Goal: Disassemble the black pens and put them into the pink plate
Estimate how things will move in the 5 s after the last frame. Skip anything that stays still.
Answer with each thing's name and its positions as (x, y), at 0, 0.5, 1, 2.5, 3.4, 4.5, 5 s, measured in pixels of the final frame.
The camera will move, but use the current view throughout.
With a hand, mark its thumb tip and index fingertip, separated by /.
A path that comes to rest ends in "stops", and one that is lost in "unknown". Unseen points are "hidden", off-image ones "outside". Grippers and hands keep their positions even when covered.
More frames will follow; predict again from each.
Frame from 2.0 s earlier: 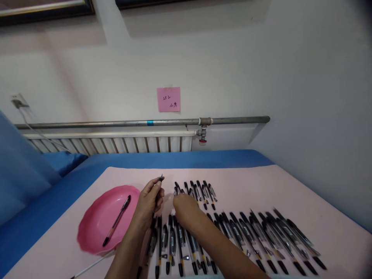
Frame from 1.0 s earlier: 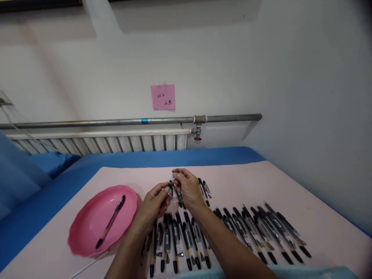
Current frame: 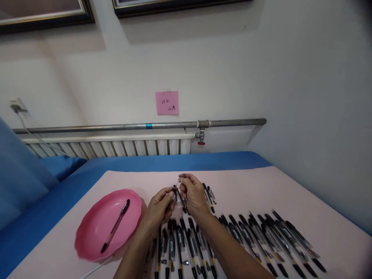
black pen with clear barrel: (169, 195) (169, 195) (168, 202) (166, 202) (166, 203) (162, 198) (161, 199)
small silver pen tip: (179, 181) (175, 184) (173, 185) (169, 188) (169, 189) (166, 185) (166, 186)
left hand: (174, 190)/(176, 188) (173, 189)/(174, 188) (172, 190)/(174, 190) (168, 190)/(170, 193) stops
right hand: (181, 178)/(180, 176) (177, 181)/(176, 180) (175, 183)/(175, 181) (170, 184)/(165, 185) (169, 186)/(166, 187) (173, 198)/(171, 197) (174, 200)/(172, 198)

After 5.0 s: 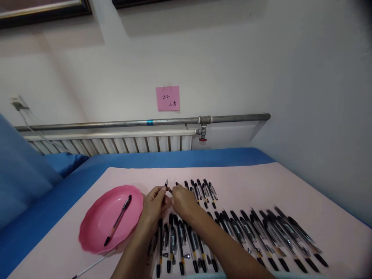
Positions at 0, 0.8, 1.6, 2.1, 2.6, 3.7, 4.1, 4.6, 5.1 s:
black pen with clear barrel: (162, 195) (162, 192) (123, 201) (120, 219) stops
black pen with clear barrel: (178, 184) (178, 184) (178, 184) (172, 198) (156, 193) (165, 194) (168, 195) stops
clear and black pen cap: (170, 191) (167, 183) (129, 195) hidden hidden hidden hidden hidden hidden
thin pen ink refill: hidden hidden hidden (179, 188) (181, 193) (178, 181) (184, 173) (185, 171) (185, 167)
left hand: (168, 185)/(169, 189) (166, 184)/(168, 184) (127, 199)/(127, 205) (163, 191)/(164, 193) (159, 183)/(159, 184) unknown
right hand: (175, 196)/(173, 194) (168, 188)/(169, 190) (185, 186)/(181, 186) (178, 203)/(179, 202) (179, 183)/(176, 185) (179, 182)/(177, 176) (185, 173)/(186, 172) stops

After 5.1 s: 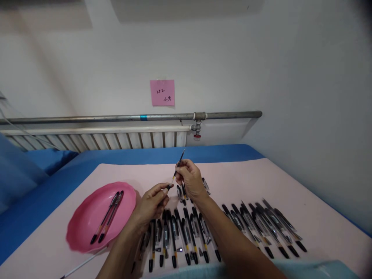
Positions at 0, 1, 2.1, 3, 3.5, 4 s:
black pen with clear barrel: (163, 193) (153, 194) (153, 195) (158, 193) (157, 195) (157, 195)
thin pen ink refill: (179, 163) (159, 176) (160, 176) hidden hidden hidden
small silver pen tip: hidden hidden hidden (167, 174) (164, 179) (162, 180)
left hand: (169, 188)/(171, 186) (157, 180)/(162, 177) (158, 181)/(162, 178) (163, 182)/(167, 182) (162, 183)/(163, 187) (161, 183)/(162, 188)
right hand: (178, 168)/(179, 167) (182, 169)/(179, 169) (177, 206)/(174, 204) (168, 172)/(167, 170) (164, 179)/(164, 178) (162, 178)/(161, 180)

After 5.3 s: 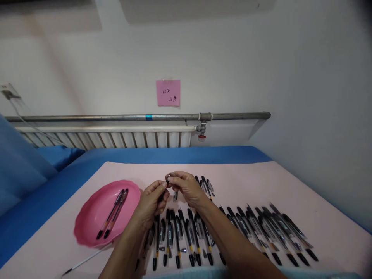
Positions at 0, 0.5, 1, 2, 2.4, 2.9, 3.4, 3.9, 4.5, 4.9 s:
black pen with clear barrel: (162, 195) (162, 195) (162, 193) (163, 194) (164, 192) (140, 185) (121, 201) (118, 218) stops
black pen with clear barrel: (187, 199) (187, 199) (187, 199) (187, 199) (187, 199) (187, 199) (187, 191) (163, 186) (156, 192) (158, 191)
clear and black pen cap: (176, 195) (176, 195) (176, 195) (174, 177) (172, 180) (147, 177) (126, 192) hidden hidden hidden
thin pen ink refill: hidden hidden hidden hidden hidden hidden hidden (187, 184) (181, 180) (178, 178)
left hand: (167, 181)/(169, 186) (167, 181)/(169, 186) (168, 181)/(168, 186) (170, 185)/(169, 191) (170, 185)/(169, 189) (147, 180)/(147, 181) (126, 189)/(122, 197) (160, 182)/(162, 185) (160, 183)/(158, 186) (166, 182)/(165, 184)
right hand: (169, 178)/(167, 178) (168, 177)/(166, 178) (169, 176)/(166, 178) (178, 172)/(177, 167) (174, 176)/(172, 171) (180, 168)/(177, 165) (189, 188)/(185, 189) (167, 194)/(166, 188) (188, 188)/(183, 186) (180, 183)/(178, 180)

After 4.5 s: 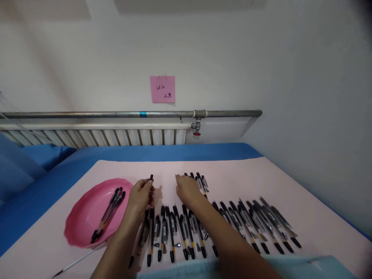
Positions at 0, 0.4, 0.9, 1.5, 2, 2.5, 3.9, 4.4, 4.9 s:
black pen with clear barrel: (149, 189) (152, 188) (157, 186) (157, 190) (155, 188) (156, 188) (157, 194) (157, 193) (156, 191)
thin pen ink refill: (176, 177) (172, 175) (182, 162) (166, 171) (163, 176) (163, 176) hidden hidden hidden
small silver pen tip: hidden hidden hidden (186, 196) hidden hidden (166, 176) (164, 179) (163, 177)
left hand: (154, 180)/(152, 184) (160, 180)/(159, 181) (164, 179)/(167, 179) (164, 180)/(165, 182) (163, 179)/(165, 179) (163, 179)/(165, 179) (164, 181)/(167, 183) (164, 179)/(166, 183) (161, 178)/(162, 183)
right hand: (182, 185)/(178, 182) (175, 180)/(172, 177) (179, 162)/(180, 164) (170, 174)/(170, 179) (184, 194)/(182, 191) unknown

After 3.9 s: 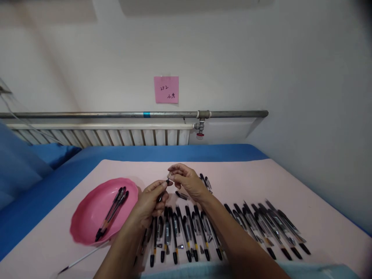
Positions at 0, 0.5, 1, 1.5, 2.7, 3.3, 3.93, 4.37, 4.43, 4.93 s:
black pen with clear barrel: (161, 195) (161, 194) (160, 192) (160, 192) (160, 192) (159, 191) (160, 188) (122, 187) (122, 189) (116, 205)
black pen with clear barrel: (188, 177) (188, 177) (188, 177) (188, 177) (188, 177) (188, 177) (188, 177) (188, 177) (188, 177) (184, 183)
clear and black pen cap: (181, 195) (181, 195) (181, 195) (181, 195) (181, 195) (178, 189) (168, 177) (129, 180) (127, 183) hidden
left hand: (167, 181)/(170, 183) (167, 180)/(169, 184) (165, 178)/(166, 183) (166, 178)/(168, 183) (167, 180)/(168, 184) (166, 182)/(166, 187) (168, 181)/(169, 185) (130, 182)/(128, 190) (127, 185)/(125, 193) (125, 191)/(121, 198)
right hand: (171, 176)/(169, 170) (168, 175)/(166, 172) (167, 175)/(167, 176) (166, 175)/(164, 176) (167, 175)/(166, 178) (180, 188)/(177, 186) (171, 171)/(169, 175) (189, 163)/(186, 164) (193, 167)/(190, 168) (189, 188)/(185, 185)

